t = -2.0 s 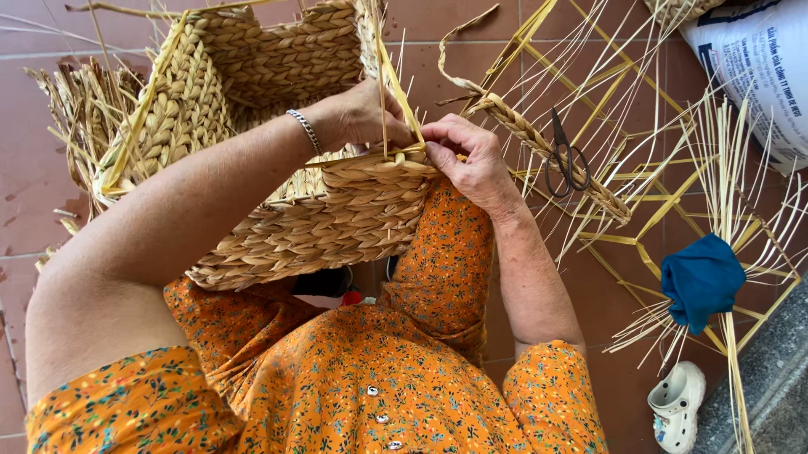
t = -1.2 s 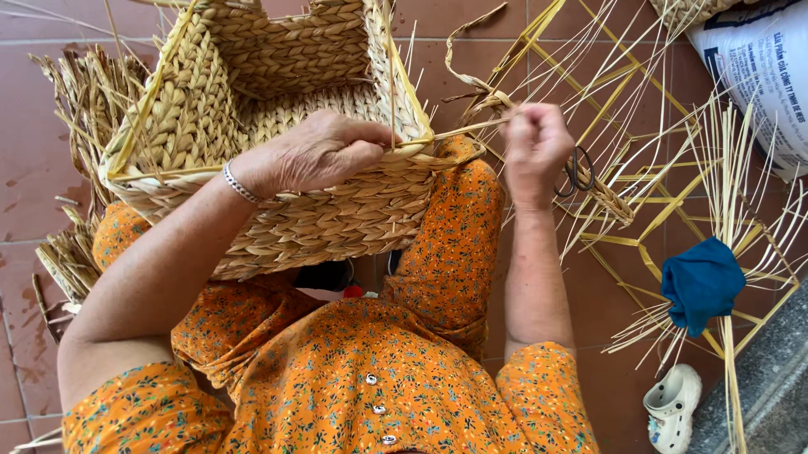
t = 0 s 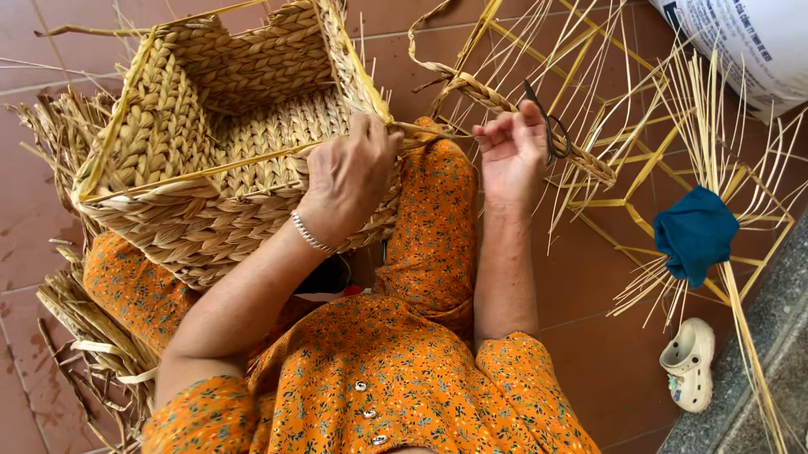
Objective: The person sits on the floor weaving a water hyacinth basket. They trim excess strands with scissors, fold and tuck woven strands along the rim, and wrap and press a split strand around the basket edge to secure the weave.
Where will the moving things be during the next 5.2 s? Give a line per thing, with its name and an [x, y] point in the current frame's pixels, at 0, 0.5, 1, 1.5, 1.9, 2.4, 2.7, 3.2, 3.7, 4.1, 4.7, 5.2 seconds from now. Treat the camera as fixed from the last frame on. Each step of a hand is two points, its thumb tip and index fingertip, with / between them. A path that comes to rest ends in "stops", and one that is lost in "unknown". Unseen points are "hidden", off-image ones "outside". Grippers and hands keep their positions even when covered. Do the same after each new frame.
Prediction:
unfinished woven basket with yellow frame: [240, 139] [210, 138] [245, 67] [322, 97] [314, 76] [329, 69] [321, 51] [268, 72] [260, 79] stops
long dried water hyacinth strand: hidden hidden hidden hidden hidden hidden hidden hidden outside [109, 300] [17, 321] outside
left hand: [399, 136]/[376, 132] [321, 101]/[295, 111] outside [117, 121]/[125, 124] [129, 123]/[110, 95] outside [32, 300]/[40, 290] [57, 284]/[52, 271] [51, 267]/[24, 261] [40, 337]/[99, 297] [93, 345]/[33, 350] [161, 360]/[111, 366]
right hand: [522, 117]/[525, 106] [559, 146]/[564, 138] outside [431, 80]/[457, 56] [443, 83]/[464, 48] [448, 47]/[439, 61] [437, 55]/[450, 30] [322, 40]/[319, 16] [100, 234]/[72, 197] [181, 252]/[170, 237] [35, 255]/[27, 247] outside

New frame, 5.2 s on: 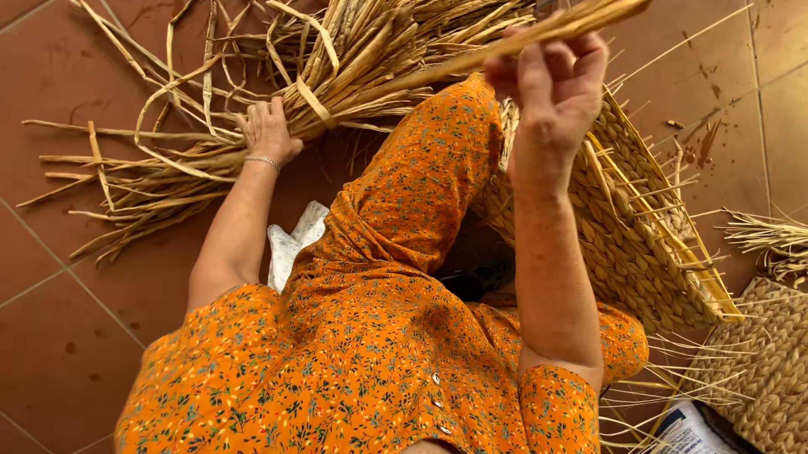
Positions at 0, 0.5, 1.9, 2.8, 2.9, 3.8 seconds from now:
long dried water hyacinth strand: [436, 72] [453, 4] [408, 39] [397, 56] [402, 58] [412, 45]
left hand: [301, 139]/[280, 88] [266, 91]/[231, 33] [333, 28]/[337, 18] [332, 24]/[340, 24] [328, 12]/outside [314, 4]/outside
right hand: [535, 44]/[559, 23] outside [504, 48]/[494, 46] [489, 15]/[487, 30] [475, 13]/[475, 25] [477, 47]/[505, 9]

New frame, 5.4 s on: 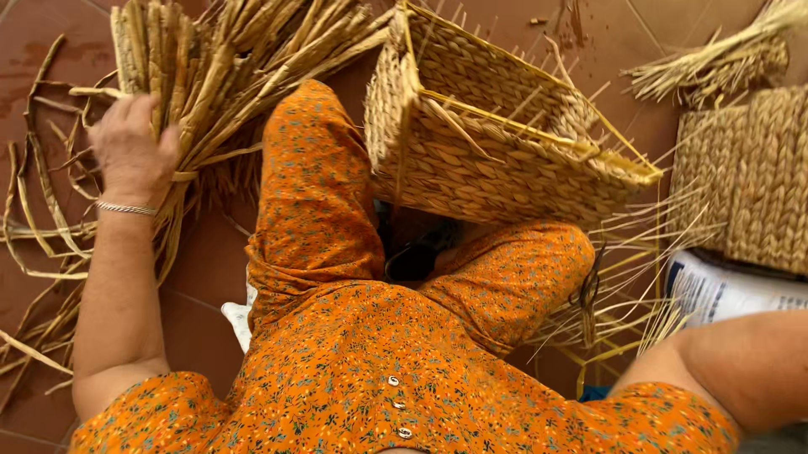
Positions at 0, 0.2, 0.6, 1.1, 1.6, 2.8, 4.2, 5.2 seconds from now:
unfinished woven basket with yellow frame: [499, 126] [499, 126] [524, 139] [523, 129] [520, 134] [516, 137] [519, 138] [520, 119]
long dried water hyacinth strand: hidden hidden [536, 200] [526, 174] [524, 201] [498, 161] [558, 204] [560, 174]
left hand: [181, 129]/[167, 102] [333, 105]/[352, 100] [398, 116]/[414, 108] [420, 115]/[427, 105] [425, 100]/[437, 98] [434, 107]/[428, 103] [453, 110]/[460, 96] [457, 108]/[460, 96]

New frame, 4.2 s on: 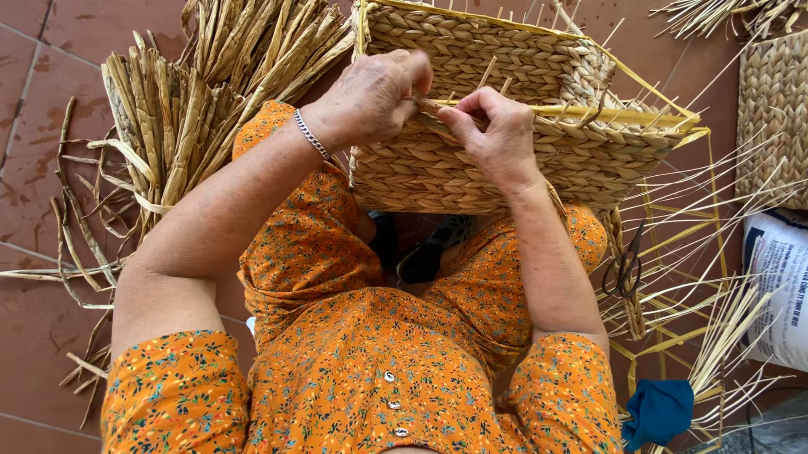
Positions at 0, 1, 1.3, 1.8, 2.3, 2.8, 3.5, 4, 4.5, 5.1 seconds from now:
unfinished woven basket with yellow frame: [511, 113] [512, 90] [513, 88] [504, 94] [508, 100] [508, 109] [512, 119] stops
long dried water hyacinth strand: [545, 189] [549, 152] [514, 131] [523, 131] [522, 125] [508, 149] [553, 213] [617, 172] [557, 108] [561, 118]
left hand: [409, 101]/[414, 85] [419, 98]/[419, 84] [423, 78]/[422, 62] [436, 94]/[447, 80] [444, 98]/[454, 75] [433, 85]/[434, 83] [456, 98]/[464, 93] [445, 116]/[468, 88] [466, 126]/[454, 119] [462, 114]/[460, 104]
right hand: [441, 111]/[458, 111] [450, 93]/[473, 103] [453, 101]/[468, 101] [466, 114]/[476, 103] [464, 88]/[489, 88] [464, 119]/[485, 130] [469, 152]/[483, 138] [496, 137]/[515, 126] [514, 89]/[518, 96] [523, 103]/[523, 113]

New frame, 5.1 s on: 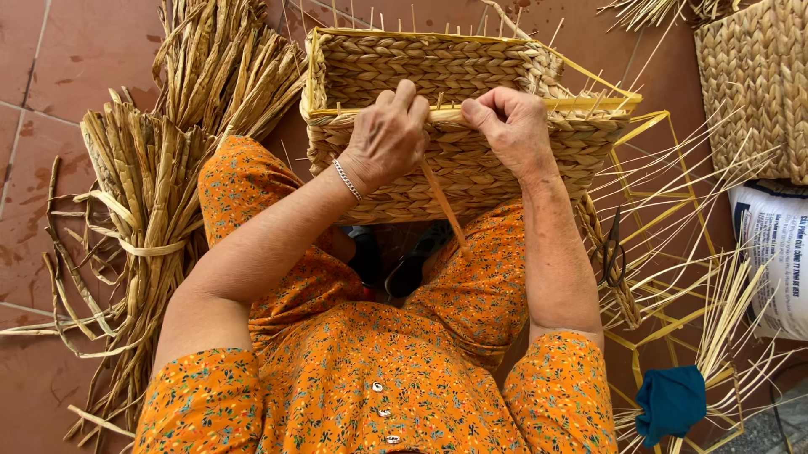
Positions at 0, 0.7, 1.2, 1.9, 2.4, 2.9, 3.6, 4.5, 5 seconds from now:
unfinished woven basket with yellow frame: [457, 124] [460, 123] [461, 119] [466, 120] [458, 103] [456, 107] [458, 95] [462, 104] [448, 101]
long dried water hyacinth strand: [505, 116] [509, 118] [500, 112] [465, 209] [480, 131] [494, 91] [484, 101] [496, 94] [496, 94]
left hand: [414, 124]/[411, 115] [414, 131]/[425, 103] [421, 126]/[426, 103] [407, 98]/[404, 92] [441, 104]/[428, 85] [436, 108]/[437, 96] [433, 81]/[428, 64] [333, 79]/[305, 50] [300, 63]/[304, 58]
right hand: [466, 106]/[469, 115] [467, 103]/[470, 118] [465, 93]/[466, 107] [430, 129]/[452, 135] [452, 141]/[459, 124] [474, 88]/[480, 80] [509, 109]/[528, 116] [568, 125]/[649, 101] [547, 123]/[631, 105]

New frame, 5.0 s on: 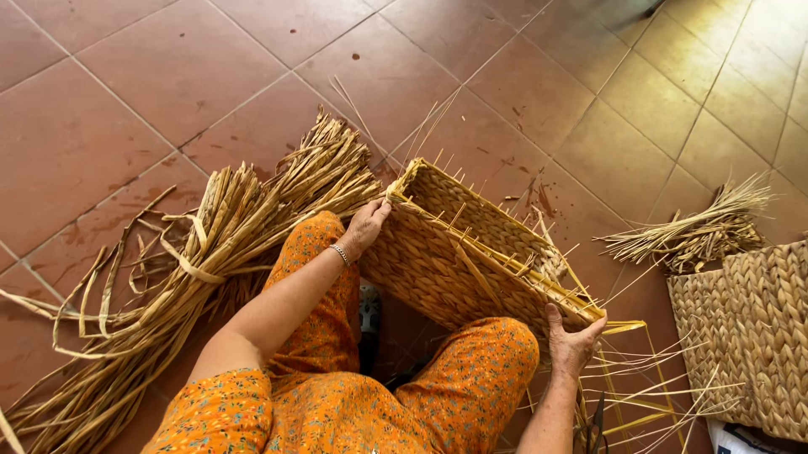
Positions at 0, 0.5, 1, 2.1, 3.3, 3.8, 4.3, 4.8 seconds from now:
unfinished woven basket with yellow frame: [480, 259] [475, 252] [476, 254] [467, 248] [467, 252] [466, 251] [459, 234] [474, 264]
long dried water hyacinth strand: hidden hidden hidden hidden [218, 221] [257, 189] [437, 239] [564, 342]
left hand: [393, 199]/[393, 198] [390, 203]/[393, 197] [387, 211]/[386, 207] [240, 214]/[240, 212] [231, 208]/[234, 207] [292, 164]/[294, 163] [463, 250]/[472, 238] [449, 257]/[463, 238]
right hand: [548, 301]/[613, 312] [554, 303]/[607, 316] [557, 310]/[612, 325] [566, 303]/[605, 309] [581, 304]/[611, 303] [579, 303]/[620, 299] [559, 283]/[560, 261] unknown

